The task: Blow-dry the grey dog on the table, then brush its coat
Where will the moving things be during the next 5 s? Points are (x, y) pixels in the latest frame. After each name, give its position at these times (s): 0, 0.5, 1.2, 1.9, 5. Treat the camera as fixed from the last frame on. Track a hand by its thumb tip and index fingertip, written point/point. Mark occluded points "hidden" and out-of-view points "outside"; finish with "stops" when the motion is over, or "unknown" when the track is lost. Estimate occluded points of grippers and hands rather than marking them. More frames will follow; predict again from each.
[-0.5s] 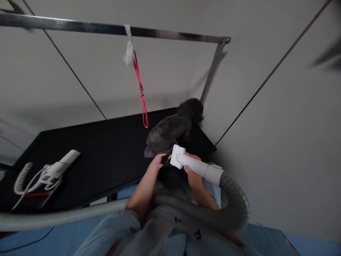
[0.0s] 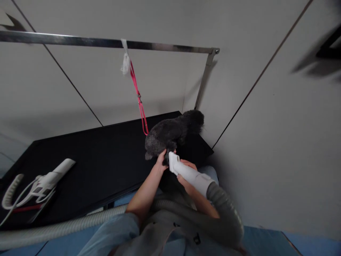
white dryer brush with grey hose: (191, 176) (195, 183) (198, 172) (193, 160) (205, 131)
grey dog: (172, 132) (175, 133) (176, 132) (175, 131) (180, 126)
left hand: (167, 149)/(174, 150) (174, 152)/(182, 152) (175, 153)/(180, 151) (156, 148)/(163, 147) (186, 125)/(188, 125)
right hand: (178, 175)/(183, 165) (183, 181)/(190, 173) (187, 172)/(193, 165) (183, 162)/(188, 155) (195, 134)/(200, 127)

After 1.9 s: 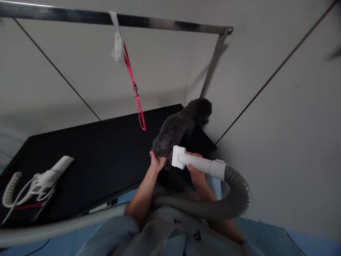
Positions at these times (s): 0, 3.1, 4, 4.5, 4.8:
white dryer brush with grey hose: (198, 163) (213, 131) (203, 140) (190, 156) (185, 160)
grey dog: (178, 129) (183, 124) (166, 125) (162, 135) (163, 135)
left hand: (157, 147)/(165, 145) (191, 123)/(192, 123) (178, 125)/(183, 130) (165, 143)/(171, 146) (168, 143)/(172, 147)
right hand: (187, 165)/(192, 156) (201, 134)/(206, 126) (194, 141)/(196, 134) (184, 157)/(187, 150) (179, 164)/(181, 154)

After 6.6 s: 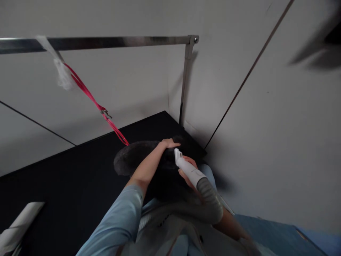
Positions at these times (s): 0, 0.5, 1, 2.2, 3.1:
white dryer brush with grey hose: (189, 169) (196, 167) (193, 171) (200, 162) (198, 159)
left hand: (178, 137)/(174, 138) (181, 143)/(179, 142) (182, 143)/(181, 142) (181, 156)/(183, 156) (180, 159)/(182, 156)
right hand: (180, 171)/(184, 161) (189, 169)/(193, 158) (185, 172)/(188, 162) (190, 166)/(192, 156) (190, 163)/(194, 155)

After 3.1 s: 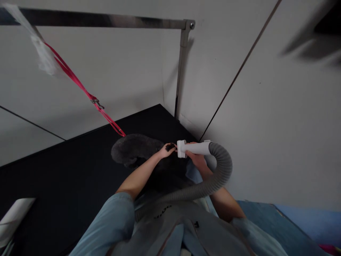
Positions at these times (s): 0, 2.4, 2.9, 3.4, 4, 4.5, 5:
white dryer brush with grey hose: (193, 149) (190, 165) hidden hidden (173, 166) (183, 163) (199, 157)
left hand: (176, 150)/(178, 147) (179, 146)/(173, 148) (176, 148)/(174, 144) (179, 144)/(174, 142) (176, 140)/(174, 140) (172, 134)/(166, 136) (171, 149)/(172, 148)
right hand: (186, 152)/(189, 145) (181, 164)/(186, 155) unknown

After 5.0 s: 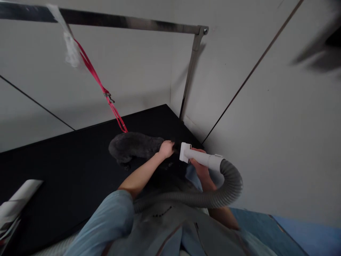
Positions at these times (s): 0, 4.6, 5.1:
white dryer brush with grey hose: (201, 158) (164, 153) (143, 162)
grey dog: (142, 147) (126, 139) (123, 137)
left hand: (173, 148)/(174, 147) (122, 137)/(119, 141) (123, 134)/(118, 141)
right hand: (190, 160)/(194, 152) (147, 160)/(153, 145) (137, 159)/(128, 158)

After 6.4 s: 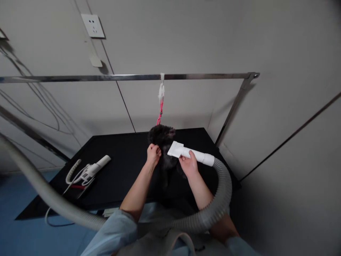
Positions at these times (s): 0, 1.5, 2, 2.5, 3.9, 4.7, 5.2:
white dryer brush with grey hose: (191, 154) (188, 163) (177, 166) (177, 163) (206, 164) (196, 168) (187, 171)
grey dog: (164, 146) (151, 158) (146, 168) (155, 151) (181, 148) (170, 165) (167, 152)
left hand: (159, 146)/(153, 149) (143, 159)/(142, 160) (139, 166)/(139, 167) (151, 155)/(158, 155) (179, 145)/(177, 148) (167, 153)/(169, 152) (165, 140)/(164, 140)
right hand: (188, 150)/(187, 149) (182, 164)/(186, 159) (172, 167)/(175, 162) (173, 163)/(176, 159) (198, 165)/(202, 159) unknown

